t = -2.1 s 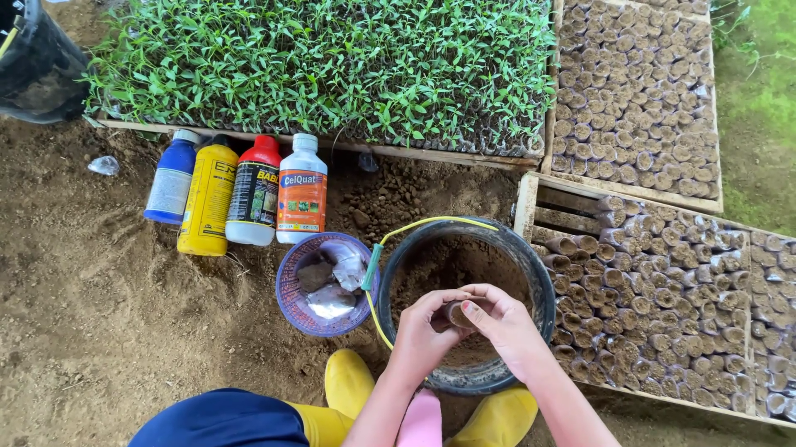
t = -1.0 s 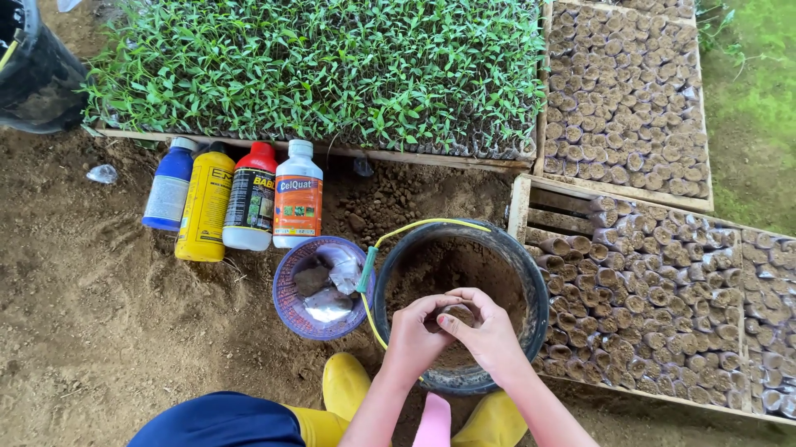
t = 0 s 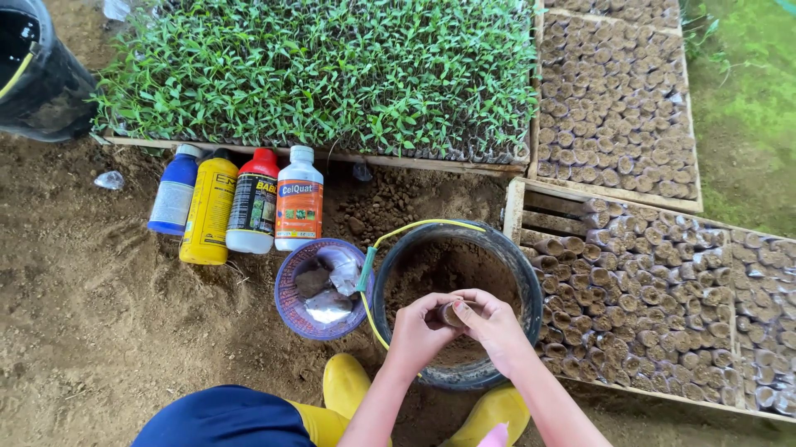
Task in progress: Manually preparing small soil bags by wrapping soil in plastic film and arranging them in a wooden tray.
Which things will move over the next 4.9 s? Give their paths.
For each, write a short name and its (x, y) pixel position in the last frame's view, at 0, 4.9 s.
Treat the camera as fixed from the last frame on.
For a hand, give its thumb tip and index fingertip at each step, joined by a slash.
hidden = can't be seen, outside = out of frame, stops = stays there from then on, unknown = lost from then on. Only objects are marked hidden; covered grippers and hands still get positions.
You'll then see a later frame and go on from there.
left hand: (463, 324)/(463, 304) (413, 309)/(399, 295)
right hand: (456, 306)/(450, 298) (583, 231)/(608, 235)

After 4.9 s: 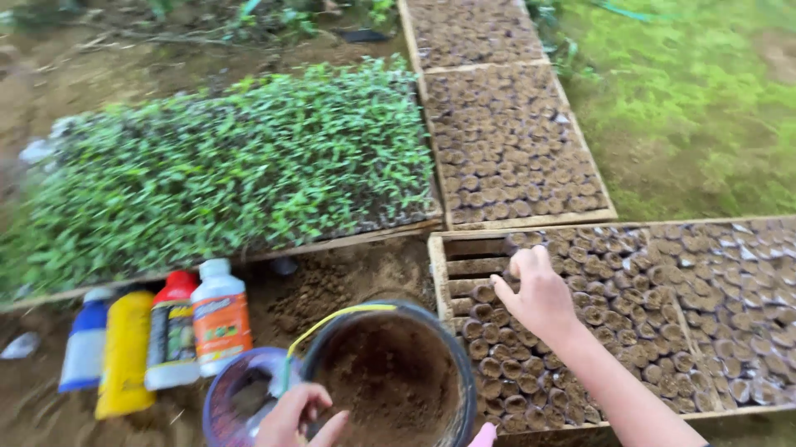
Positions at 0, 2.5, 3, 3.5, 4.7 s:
small clear plastic film bag: hidden (268, 443) (392, 416) (374, 415) (375, 410)
left hand: (343, 416)/(326, 405) outside outside/(375, 423) (368, 421)/(364, 428) (355, 427)/(360, 427)
right hand: (494, 283)/(516, 283) outside (414, 408)/(421, 416) (396, 406)/(400, 390) (394, 417)/(385, 417)

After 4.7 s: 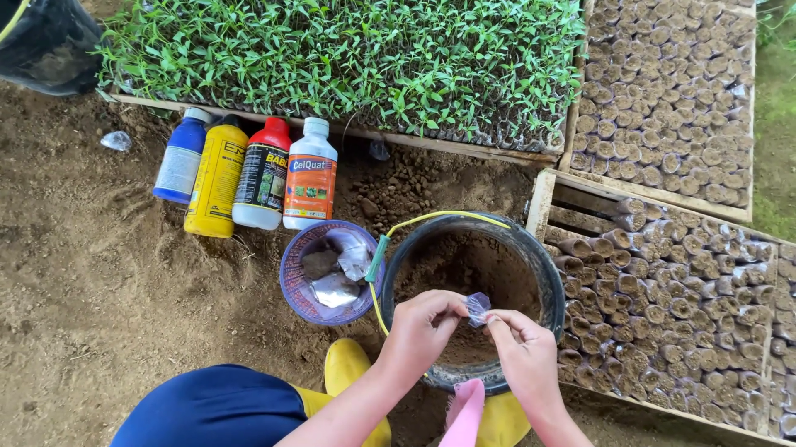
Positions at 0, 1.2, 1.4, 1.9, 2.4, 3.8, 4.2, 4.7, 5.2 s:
small clear plastic film bag: (476, 308) (456, 317) (473, 327) (470, 322) (462, 318) (463, 331) (460, 326) (462, 315) (460, 317)
left hand: (455, 316)/(465, 317) (445, 315)/(460, 307) (462, 324)/(475, 316) (462, 332)/(465, 325) (450, 328)/(464, 311) (461, 342)/(475, 325) (457, 338)/(477, 320) (454, 330)/(463, 321) (452, 325)/(462, 305)
right hand: (492, 321)/(479, 318) (471, 332)/(468, 322) (492, 333)/(496, 319) (485, 332)/(471, 314) (492, 340)/(489, 315) (484, 346)/(474, 322) (488, 329)/(483, 315) (469, 323)/(472, 324) (467, 350)/(472, 340)

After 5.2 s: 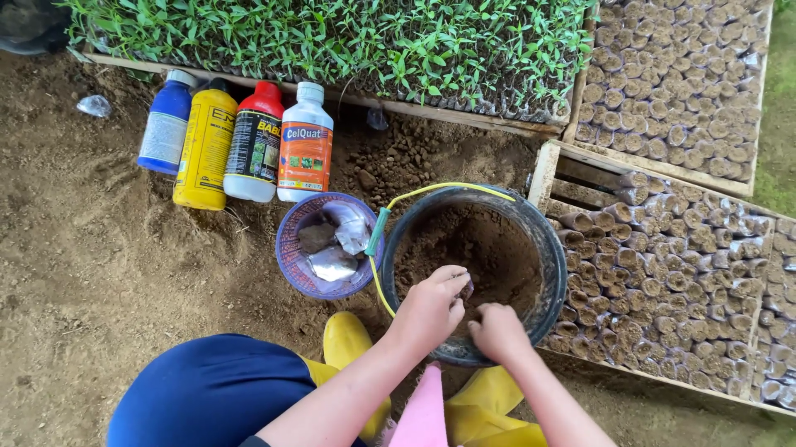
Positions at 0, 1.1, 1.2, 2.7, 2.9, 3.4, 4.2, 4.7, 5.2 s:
small clear plastic film bag: (465, 288) (453, 287) (456, 286) (471, 300) (472, 299) (472, 277) (456, 271) (469, 288) (462, 295)
left hand: (456, 297)/(467, 276) (452, 295)/(461, 275) (451, 295)/(461, 276) (472, 310)/(482, 291) (472, 308)/(481, 288) (460, 288)/(473, 281) (447, 279)/(460, 261) (452, 296)/(472, 278) (456, 306)/(477, 287)
right hand: (468, 321)/(473, 311) (487, 289)/(478, 274) (487, 295)/(478, 286) (491, 306)/(487, 287) (503, 301)/(490, 286) (482, 286)/(481, 284) (424, 308)/(426, 301) (497, 306)/(491, 290) (491, 312)/(478, 294)

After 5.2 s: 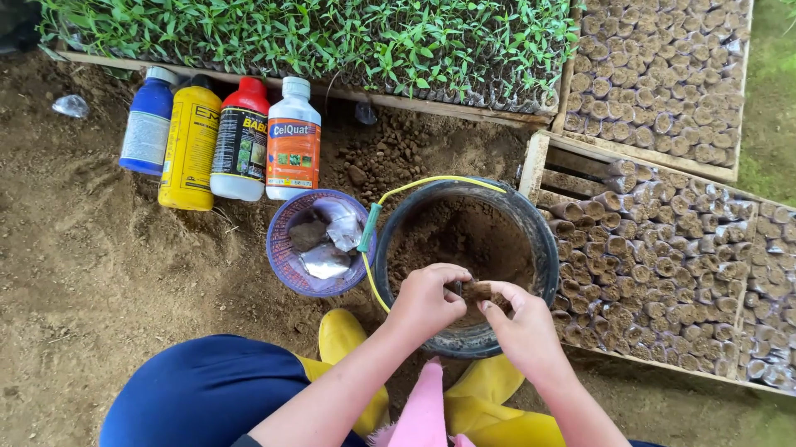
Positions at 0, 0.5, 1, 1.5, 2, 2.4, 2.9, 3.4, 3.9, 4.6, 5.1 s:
small clear plastic film bag: (456, 289) (459, 287) (465, 287) (459, 276) (463, 277) (462, 274) (460, 272) (452, 274) (452, 280) (459, 288) (472, 285)
left hand: (451, 301)/(470, 280) (452, 299)/(468, 276) (460, 301)/(476, 279) (457, 282)/(463, 272) (454, 293)/(464, 287) (448, 288)/(461, 277) (446, 284)/(459, 274) (444, 287)/(455, 273) (447, 288)/(454, 272) (461, 297)/(467, 279) (474, 298)/(477, 274)
right hand: (485, 305)/(472, 287) (488, 292)/(485, 271) (479, 291)/(480, 280) (472, 284)/(469, 274) (473, 278)/(470, 273) (472, 284)/(470, 276) (476, 282)/(475, 265) (476, 306)/(475, 298) (445, 314)/(441, 307) (477, 304)/(473, 277) (486, 285)/(483, 269)

